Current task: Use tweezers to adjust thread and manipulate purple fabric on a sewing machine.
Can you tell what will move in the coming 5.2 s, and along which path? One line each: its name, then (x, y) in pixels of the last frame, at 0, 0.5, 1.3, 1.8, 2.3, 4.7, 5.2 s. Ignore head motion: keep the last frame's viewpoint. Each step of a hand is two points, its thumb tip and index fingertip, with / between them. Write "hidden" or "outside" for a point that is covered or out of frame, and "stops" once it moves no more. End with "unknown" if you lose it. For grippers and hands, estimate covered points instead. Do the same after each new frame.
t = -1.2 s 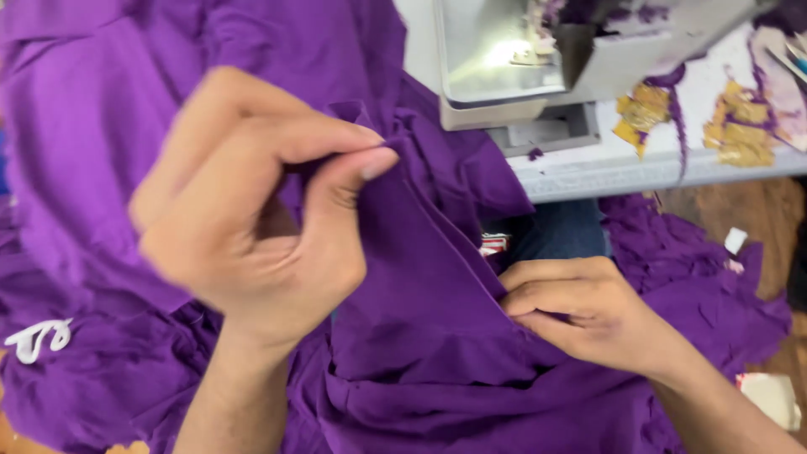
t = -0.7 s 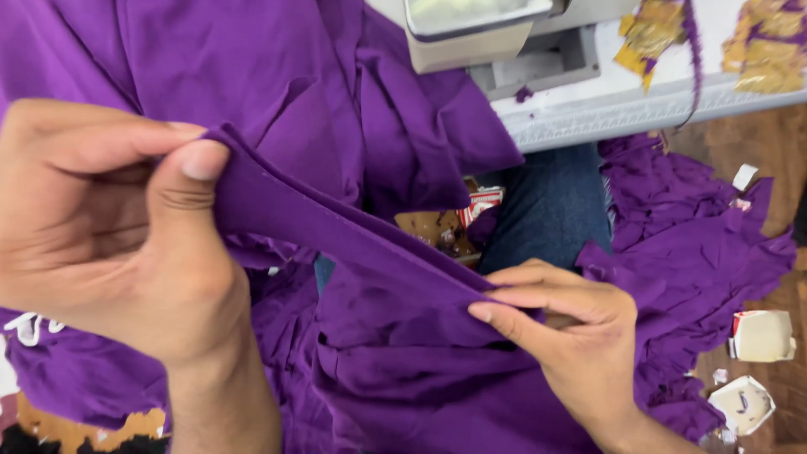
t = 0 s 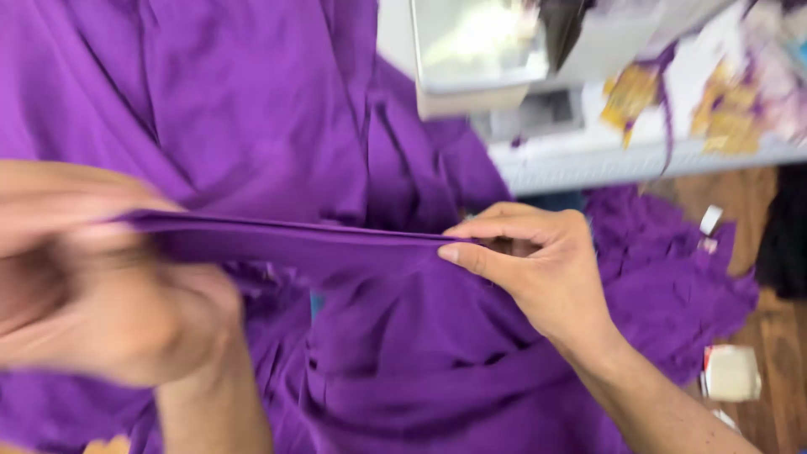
purple fabric garment: (410, 330) (414, 251) (444, 199) (439, 94) (356, 235) (296, 300) (313, 265)
left hand: (315, 77)/(335, 82) (487, 71)/(484, 52) outside unknown
right hand: (454, 251)/(455, 224) (495, 303)/(505, 286) (530, 184)/(532, 171) (550, 11)/(562, 11) (576, 350)/(547, 295) (464, 158)/(453, 164) (486, 172)/(482, 167)

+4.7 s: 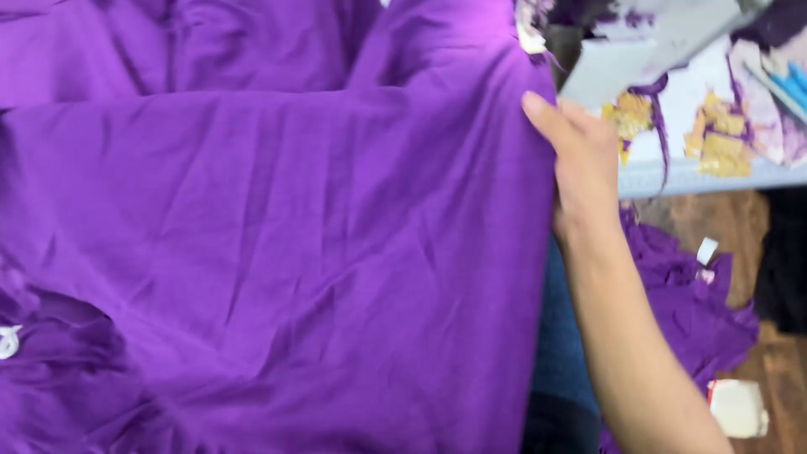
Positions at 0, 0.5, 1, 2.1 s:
purple fabric garment: (340, 246) (361, 214) (351, 193) (291, 163)
right hand: (530, 121)/(516, 128) (544, 142)/(538, 138) (567, 122)/(551, 121) (559, 120)/(550, 118)

